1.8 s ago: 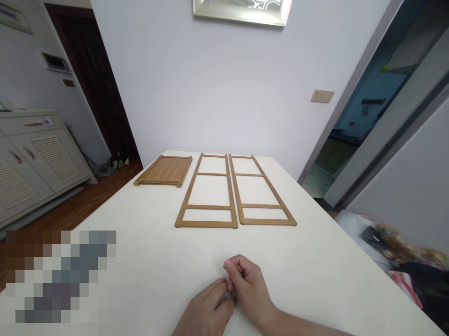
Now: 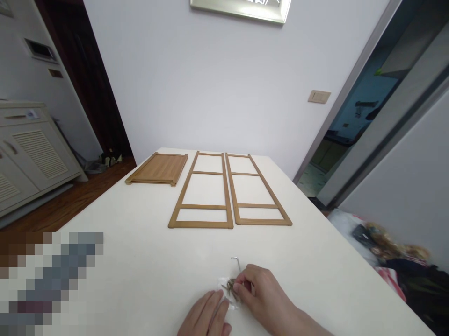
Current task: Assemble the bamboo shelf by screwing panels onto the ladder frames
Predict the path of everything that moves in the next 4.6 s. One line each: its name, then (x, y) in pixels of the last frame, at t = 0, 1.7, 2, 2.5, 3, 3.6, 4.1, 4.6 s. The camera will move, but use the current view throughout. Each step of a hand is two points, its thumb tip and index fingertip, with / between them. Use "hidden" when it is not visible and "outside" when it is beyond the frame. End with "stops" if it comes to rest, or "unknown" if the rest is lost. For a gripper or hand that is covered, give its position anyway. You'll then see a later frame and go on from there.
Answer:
bamboo ladder frame: (206, 189) (206, 189) (206, 189) (209, 188) (208, 189) (213, 188) (215, 191) (215, 191)
bamboo ladder frame: (251, 189) (251, 189) (251, 189) (261, 190) stops
left hand: (225, 316)/(227, 300) (189, 264)/(184, 242) (158, 197)/(145, 191) (210, 223)/(211, 220) (212, 224)/(213, 223) (209, 218)/(212, 215) (182, 180)/(174, 180) (179, 181)/(175, 182)
right hand: (240, 280)/(239, 290) (267, 236)/(267, 240) (263, 218)/(259, 213) (266, 224)/(264, 224) (266, 225)/(266, 225) (264, 224)/(263, 224) (265, 218)/(263, 219) (267, 219)/(264, 221)

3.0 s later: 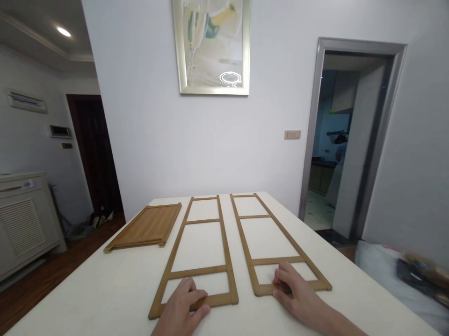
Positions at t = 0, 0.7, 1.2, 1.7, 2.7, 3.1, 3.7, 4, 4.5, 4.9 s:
bamboo shelf panel: (148, 225) (148, 225) (148, 225) (148, 226) (250, 235) (257, 259) (256, 259) (253, 260) (252, 262) (251, 257)
left hand: (207, 302)/(209, 299) (202, 292)/(206, 285) (169, 237)/(161, 238) (166, 239)/(162, 241) (213, 271)/(217, 258) (219, 297)/(226, 284) (223, 312)/(228, 297) (219, 303)/(224, 290) (220, 307)/(224, 292) (216, 294)/(218, 279)
right hand: (277, 289)/(277, 289) (275, 288)/(274, 288) (274, 278)/(271, 279) (277, 279)/(274, 283) (309, 238)/(298, 245) (306, 246)/(303, 244) (303, 250)/(301, 253) (304, 258)/(306, 266) (294, 263)/(297, 263) (294, 264)/(294, 256)

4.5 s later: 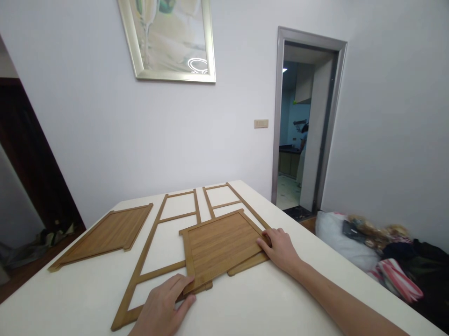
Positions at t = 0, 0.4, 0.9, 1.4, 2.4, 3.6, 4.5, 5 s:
bamboo shelf panel: (221, 245) (220, 241) (214, 233) (197, 200) (217, 226) (200, 230) stops
left hand: (189, 293)/(194, 278) (183, 281)/(185, 268) (160, 259)/(165, 250) (123, 240)/(126, 242) (187, 275)/(185, 275) (184, 280)/(181, 268) stops
right hand: (259, 238)/(263, 238) (258, 238)/(259, 232) (264, 228)/(270, 215) (256, 233)/(255, 226) (251, 240)/(251, 248) (243, 244)/(243, 245) (257, 239)/(258, 245) (296, 217)/(291, 228)

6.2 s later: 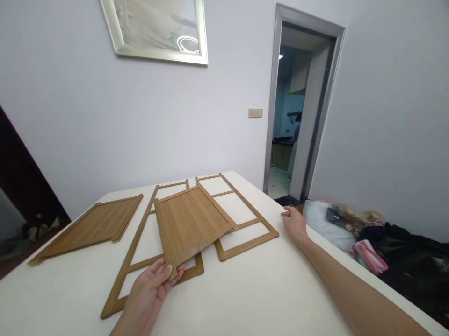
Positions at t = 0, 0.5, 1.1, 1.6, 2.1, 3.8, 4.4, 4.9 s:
bamboo shelf panel: (192, 224) (204, 224) (219, 245) (242, 179) (233, 208) (236, 229) stops
bamboo shelf panel: (96, 225) (96, 225) (96, 225) (96, 225) (96, 225) hidden (96, 216) (196, 201)
left hand: (174, 265)/(172, 258) (174, 263)/(175, 255) (161, 255)/(164, 253) (141, 244)/(154, 246) (132, 237)/(134, 238) unknown
right hand: (288, 217)/(284, 207) (247, 231)/(236, 217) (258, 223)/(247, 214) (257, 205)/(259, 209) (253, 207)/(251, 216) (258, 221)/(262, 227) (258, 220)/(261, 225) (254, 208)/(242, 217)

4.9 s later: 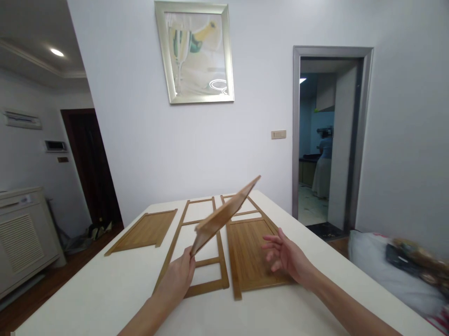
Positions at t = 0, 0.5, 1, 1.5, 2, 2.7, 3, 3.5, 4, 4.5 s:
bamboo shelf panel: (223, 217) (251, 248) (239, 255) (234, 251) (239, 253) (235, 268) (232, 265) (233, 263) (224, 247) (259, 238)
left hand: (195, 259)/(195, 250) (208, 277)/(212, 256) (215, 274)/(222, 265) (209, 272)/(215, 261) (190, 245)/(203, 246) (202, 257)/(209, 257) (212, 266)/(210, 256) (212, 263)/(209, 253) (204, 253)/(203, 249) (166, 250)/(165, 247)
right hand: (278, 228)/(266, 237) (271, 240)/(267, 235) (268, 247)/(261, 241) (273, 238)/(274, 226) (278, 247)/(269, 240) (263, 246)/(261, 251) (258, 256)/(254, 243) (258, 252)/(255, 240) (258, 252)/(255, 244) (286, 241)/(280, 243)

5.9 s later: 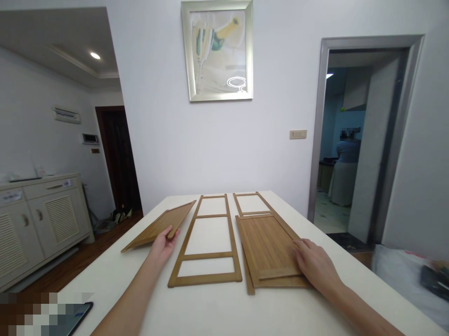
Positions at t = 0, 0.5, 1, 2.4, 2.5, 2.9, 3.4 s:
bamboo shelf panel: (162, 226) (225, 196) (284, 246) (269, 263) (268, 263) (280, 242) (284, 221)
left hand: (173, 227)/(172, 227) (218, 235)/(219, 234) (229, 258)/(244, 236) (238, 237)/(244, 245) (235, 234)/(241, 246) (228, 221)/(242, 229) (237, 238)/(240, 243)
right hand: (297, 247)/(293, 243) (287, 244)/(281, 242) (294, 245)/(285, 235) (299, 233)/(289, 229) (295, 241)/(294, 225) (303, 238)/(299, 233) (308, 227)/(306, 228)

